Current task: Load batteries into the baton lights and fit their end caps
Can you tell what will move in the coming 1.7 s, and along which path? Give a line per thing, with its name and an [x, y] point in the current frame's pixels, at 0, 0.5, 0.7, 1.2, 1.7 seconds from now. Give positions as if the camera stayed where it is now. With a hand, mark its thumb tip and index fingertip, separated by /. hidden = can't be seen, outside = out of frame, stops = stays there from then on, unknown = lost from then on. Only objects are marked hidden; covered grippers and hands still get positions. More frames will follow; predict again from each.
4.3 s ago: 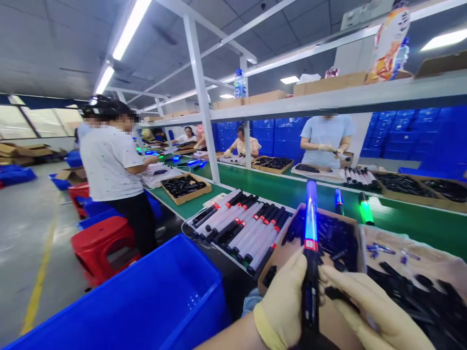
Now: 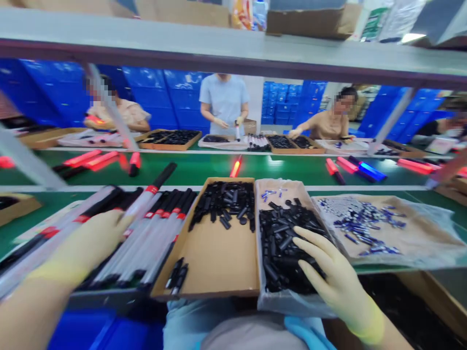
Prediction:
baton light with black handle: hidden [250, 196] [247, 206] [266, 223] [257, 222]
right hand: [301, 259]/[292, 238] [307, 251]/[301, 231] [278, 253]/[277, 243] [351, 228]/[353, 231] [287, 274]/[280, 268]

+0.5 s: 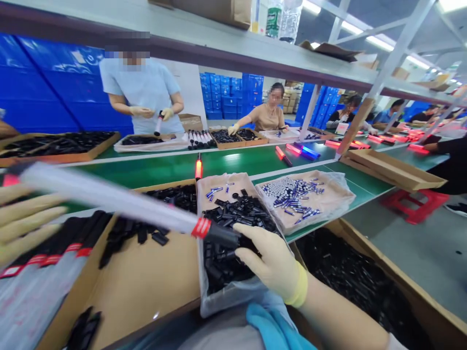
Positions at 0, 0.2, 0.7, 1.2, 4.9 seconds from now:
baton light with black handle: [157, 212] [163, 223] [198, 234] [183, 237] hidden
right hand: [234, 251]/[230, 231] [209, 263]/[211, 251] [288, 210]/[290, 211] [221, 281]/[212, 279] [289, 213]/[284, 210]

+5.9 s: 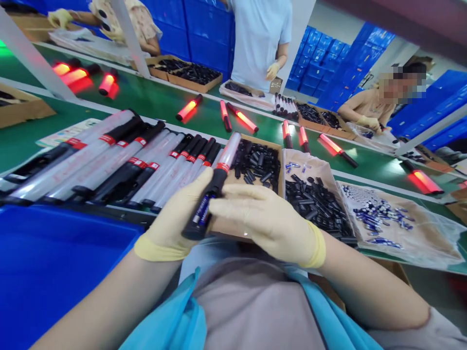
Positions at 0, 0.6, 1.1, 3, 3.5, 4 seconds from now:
baton light with black handle: [216, 181] [179, 173] [214, 182] [275, 187] [315, 200] [319, 190]
blue battery: [199, 211] [172, 210] [196, 216] [244, 221] hidden hidden
blue battery: [205, 211] [180, 210] [203, 217] [249, 224] hidden hidden
black plastic battery cover: hidden hidden hidden [309, 194] [285, 230] [284, 228]
left hand: [213, 169]/[219, 175] [183, 173]/[196, 187] [209, 178]/[218, 191] [260, 190]/[265, 198] [291, 226]/[293, 206] [291, 187]/[298, 197]
right hand: [245, 211]/[210, 210] [238, 207]/[237, 208] [258, 212]/[258, 213] [307, 198]/[302, 193] [280, 226]/[285, 233] [302, 232]/[283, 218]

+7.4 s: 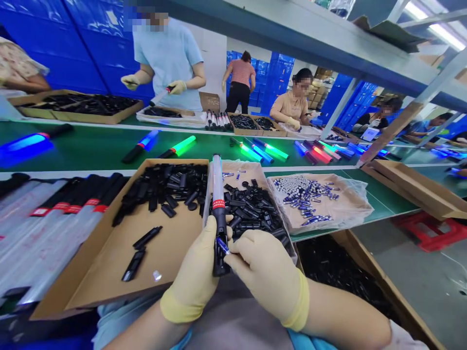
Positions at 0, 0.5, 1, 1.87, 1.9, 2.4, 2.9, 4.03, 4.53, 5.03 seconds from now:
baton light with black handle: [219, 209] [211, 210] [221, 210] [233, 217] [233, 218] [230, 218] [241, 223] [50, 281] [53, 253] [17, 233]
blue battery: [223, 246] [212, 252] [215, 249] [218, 257] [219, 257] [213, 258] [223, 259] outside outside outside
blue battery: hidden hidden hidden hidden hidden hidden [261, 235] outside [4, 331] [8, 290]
left hand: [216, 214]/[231, 217] [212, 219]/[217, 215] [223, 216]/[234, 214] unknown
right hand: [223, 257]/[232, 262] [209, 270]/[205, 258] [303, 205]/[304, 206] [248, 258]/[225, 249] [253, 249]/[231, 238] [305, 205]/[309, 205] [276, 225]/[270, 225] outside [18, 344]/[10, 340] [156, 238]/[153, 242]

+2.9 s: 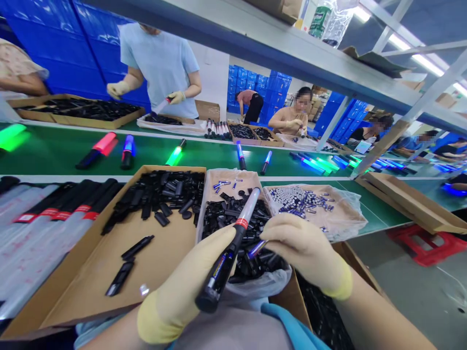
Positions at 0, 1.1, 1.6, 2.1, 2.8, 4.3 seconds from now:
baton light with black handle: [236, 235] [34, 296] [42, 266] [5, 243] [132, 233] [135, 224]
blue battery: [217, 274] outside outside outside [106, 290] hidden
blue battery: [256, 249] outside outside outside [116, 288] hidden
black plastic battery cover: hidden hidden hidden [134, 260] [129, 257] [124, 281]
left hand: [236, 245]/[241, 232] [44, 325]/[79, 275] [44, 267]/[64, 260] outside/[4, 277] [117, 239]/[148, 232] [142, 235]/[151, 241]
right hand: [271, 239]/[266, 238] outside outside [147, 249]/[144, 253] [136, 256]/[138, 232] [111, 322]/[106, 312]

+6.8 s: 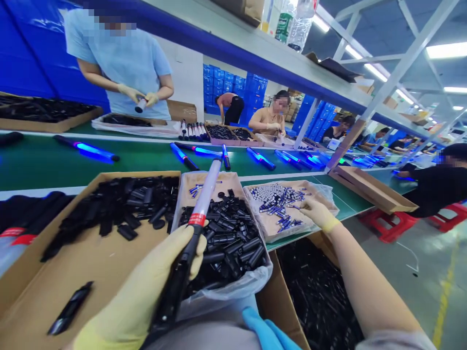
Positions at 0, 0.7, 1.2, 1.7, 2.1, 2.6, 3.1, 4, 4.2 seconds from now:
baton light with black handle: [193, 231] [164, 242] [176, 239] [187, 235] [188, 238] [178, 240] [170, 240] [155, 241] [152, 244]
blue battery: hidden [168, 299] [183, 290] [194, 283] [189, 279] [184, 274] [174, 276] [156, 280] [145, 289]
blue battery: hidden hidden hidden hidden [209, 264] [190, 271] [181, 273] [164, 277] [153, 284]
blue battery: hidden hidden hidden hidden hidden hidden hidden [289, 214] [255, 215]
left hand: [198, 224]/[207, 218] [156, 244]/[182, 257] unknown
right hand: [298, 210]/[297, 208] [172, 311]/[172, 304] [258, 223]/[251, 221] [289, 212]/[292, 213] [208, 272]/[212, 275] [231, 257]/[221, 231] [287, 219]/[291, 219] [288, 210]/[290, 212] [256, 210]/[261, 208]

